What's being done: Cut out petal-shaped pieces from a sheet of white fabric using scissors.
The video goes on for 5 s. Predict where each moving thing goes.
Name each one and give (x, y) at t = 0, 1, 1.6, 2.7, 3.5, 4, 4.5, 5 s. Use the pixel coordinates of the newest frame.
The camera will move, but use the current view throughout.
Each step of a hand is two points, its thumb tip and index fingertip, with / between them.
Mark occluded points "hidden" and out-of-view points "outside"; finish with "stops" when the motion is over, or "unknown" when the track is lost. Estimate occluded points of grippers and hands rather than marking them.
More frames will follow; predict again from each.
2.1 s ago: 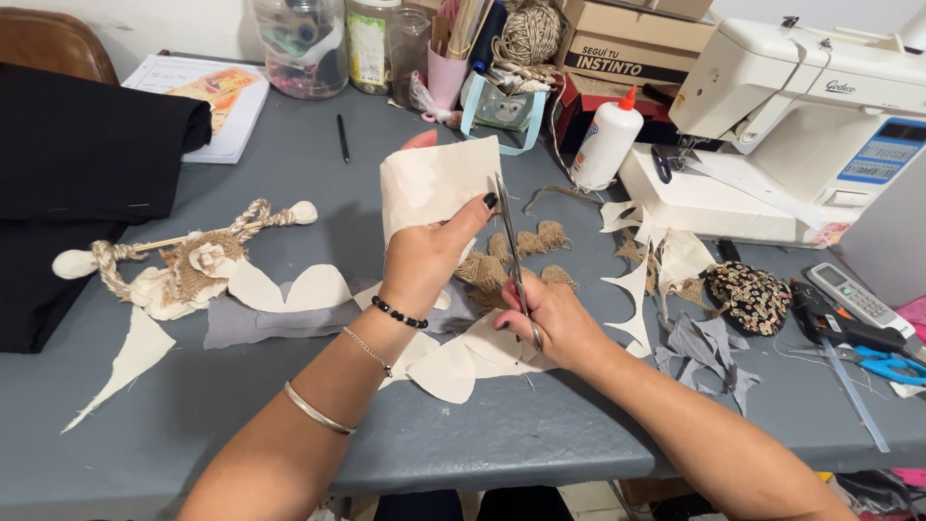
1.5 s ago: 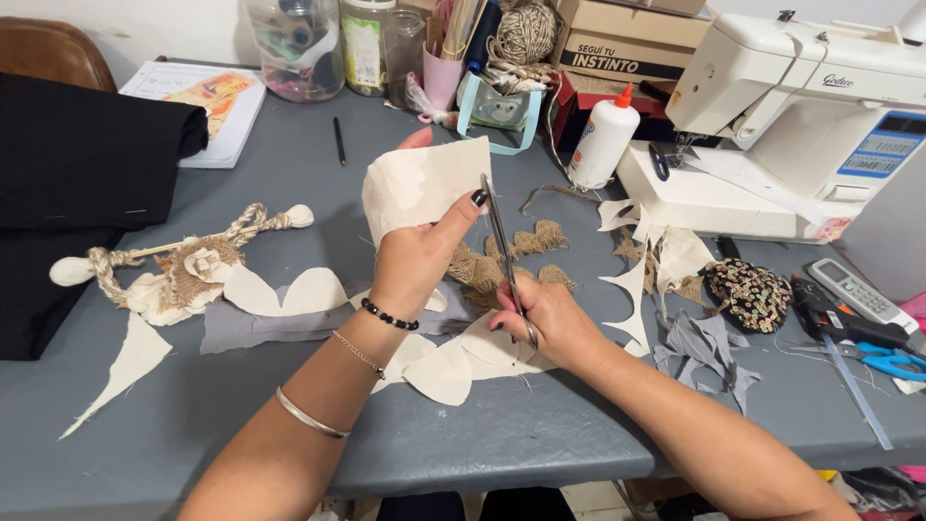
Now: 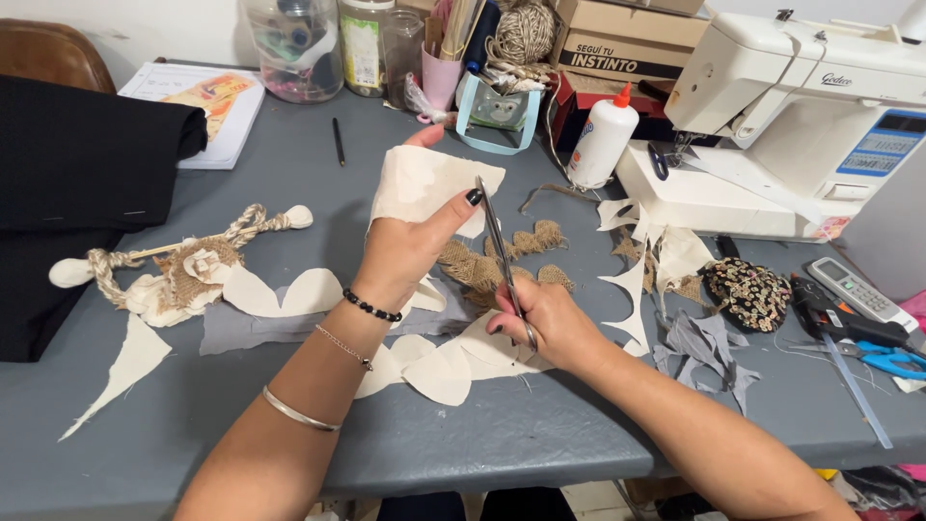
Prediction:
white fabric sheet: (433, 188) (437, 194) (429, 188) (425, 195) (457, 176) (455, 175) (455, 177) (452, 205)
left hand: (479, 194)/(441, 132) (483, 214)/(463, 121) (465, 204)/(447, 127) (471, 229)/(461, 136) (481, 214)/(449, 132) (475, 217)/(447, 125) (451, 217)/(434, 125) (460, 201)/(452, 137)

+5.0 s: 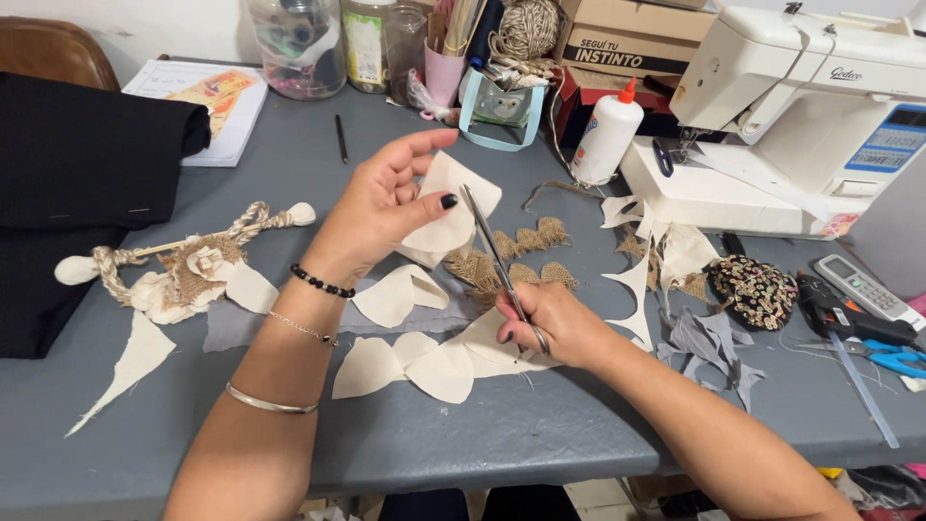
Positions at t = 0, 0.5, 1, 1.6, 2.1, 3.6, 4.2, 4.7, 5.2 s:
metal scissors: (501, 266) (501, 266) (493, 270) (494, 276) (492, 276) (517, 257) (520, 266) stops
white fabric sheet: (453, 203) (466, 205) (457, 207) (462, 226) (460, 227) (471, 205) (469, 208) (461, 191) (478, 194)
left hand: (461, 199)/(453, 134) (461, 216)/(463, 151) (447, 224)/(457, 153) (457, 244)/(473, 175) (452, 243)/(469, 174) (454, 192)/(436, 167) (484, 236)/(474, 231) (481, 202)/(473, 202) (489, 214)/(479, 223)
right hand: (492, 336)/(512, 324) (497, 336)/(513, 321) (496, 340)/(515, 328) (500, 347)/(516, 328) (500, 342)/(520, 328) (516, 316)/(522, 313) stops

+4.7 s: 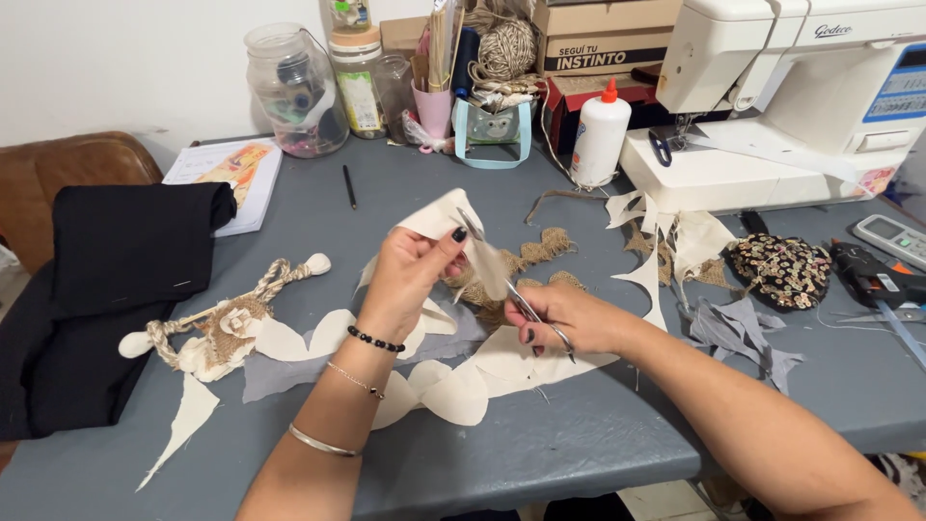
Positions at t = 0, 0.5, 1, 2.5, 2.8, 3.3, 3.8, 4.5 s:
white fabric sheet: (446, 223) (462, 223) (452, 230) (425, 226) (419, 225) (427, 223) (421, 218) (410, 217)
left hand: (465, 230)/(461, 230) (474, 240)/(469, 249) (467, 238)/(468, 248) (440, 224)/(428, 187) (462, 232)/(425, 182) (467, 234)/(435, 181) (458, 228)/(429, 168) (448, 223)/(419, 165)
right hand: (511, 340)/(525, 332) (513, 335)/(523, 330) (501, 338)/(513, 339) (490, 348)/(512, 345) (495, 345)/(513, 337) (497, 343)/(514, 334) (496, 337)/(517, 332) (492, 347)/(514, 337)

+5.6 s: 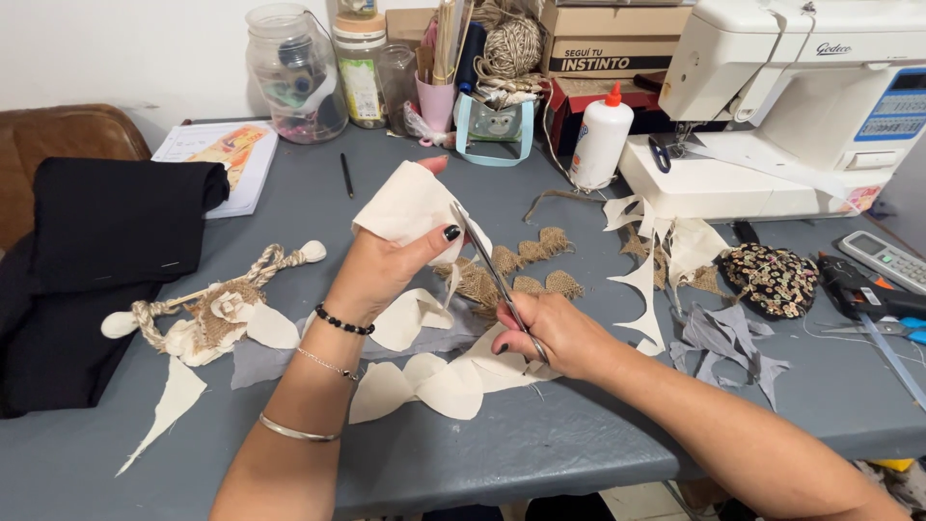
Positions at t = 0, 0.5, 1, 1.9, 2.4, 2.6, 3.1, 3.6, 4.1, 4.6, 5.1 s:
metal scissors: (498, 279) (493, 284) (496, 285) (497, 285) (501, 280) (501, 277) (502, 280) (494, 286) (489, 302) stops
white fabric sheet: (414, 208) (400, 208) (415, 212) (415, 199) (438, 216) (449, 220) (448, 220) (436, 224) (421, 245) (428, 262) (432, 264)
left hand: (459, 229)/(443, 162) (451, 235)/(446, 170) (467, 244)/(449, 178) (437, 229)/(430, 182) (424, 201)/(383, 178) (457, 219)/(453, 191) (464, 248)/(451, 184) (442, 251)/(441, 181) (420, 272)/(428, 206) (425, 290)/(442, 224) (437, 292)/(449, 223)
right hand: (491, 343)/(514, 331) (489, 350)/(515, 341) (493, 352)/(511, 333) (494, 345)/(518, 335) (496, 346)/(517, 334) (499, 348)/(515, 334) (501, 348)/(518, 332) (502, 359)/(524, 340) (501, 369)/(525, 347) (504, 380)/(524, 353) (506, 378)/(521, 352)

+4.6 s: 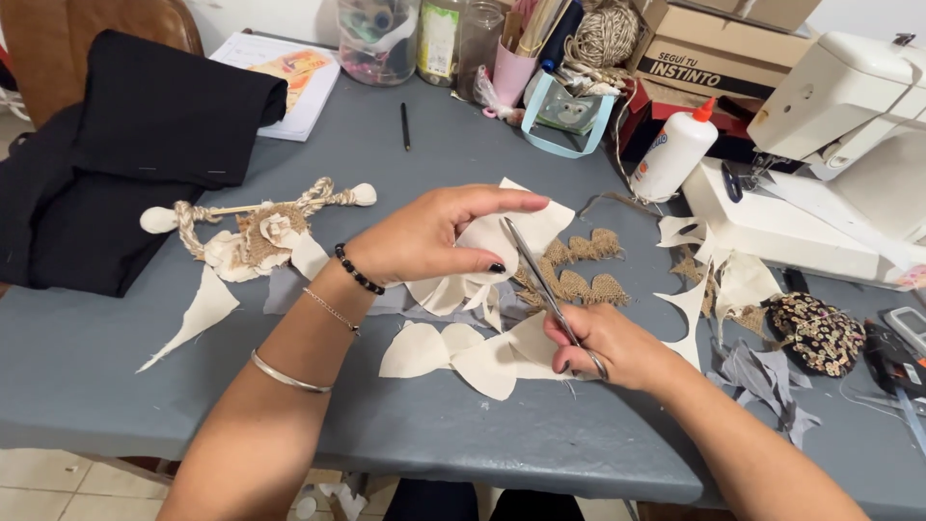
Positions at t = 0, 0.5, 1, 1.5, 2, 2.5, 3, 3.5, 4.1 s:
metal scissors: (547, 295) (547, 292) (545, 298) (544, 303) (537, 304) (536, 304) (557, 278) (578, 271) (561, 287)
white fabric sheet: (515, 234) (518, 238) (510, 242) (511, 249) (509, 263) (511, 263) (549, 221) (538, 191) (538, 204)
left hand: (506, 263)/(540, 199) (515, 268)/(549, 200) (498, 275)/(538, 208) (497, 267)/(533, 215) (501, 292)/(541, 239) (491, 290)/(531, 237) (523, 229)/(557, 178) (514, 215)/(532, 178) (542, 239)/(528, 205)
right hand: (550, 373)/(569, 351) (552, 372)/(566, 349) (548, 376)/(573, 353) (552, 378)/(572, 353) (550, 386)/(569, 357) (549, 385)/(572, 358) (563, 358)/(572, 347) (574, 334)/(579, 333) (541, 352)/(557, 335)

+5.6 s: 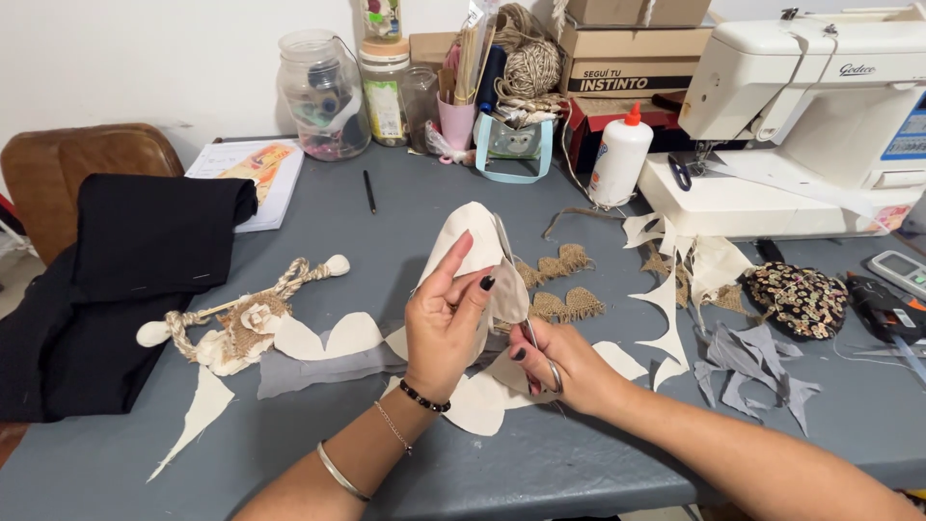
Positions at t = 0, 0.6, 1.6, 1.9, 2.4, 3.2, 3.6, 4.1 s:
white fabric sheet: (469, 247) (467, 241) (465, 254) (463, 251) (458, 243) (453, 253) (446, 252) (433, 254)
left hand: (485, 281)/(463, 232) (468, 271)/(447, 223) (484, 283)/(456, 226) (481, 281)/(452, 221) (473, 278)/(449, 212) (474, 279)/(460, 216) (466, 279)/(456, 213) (452, 284)/(448, 212)
right hand: (509, 344)/(519, 363) (503, 356)/(521, 364) (504, 369)/(522, 366) (505, 367)/(526, 365) (506, 366)/(531, 363) (504, 376)/(527, 360) stops

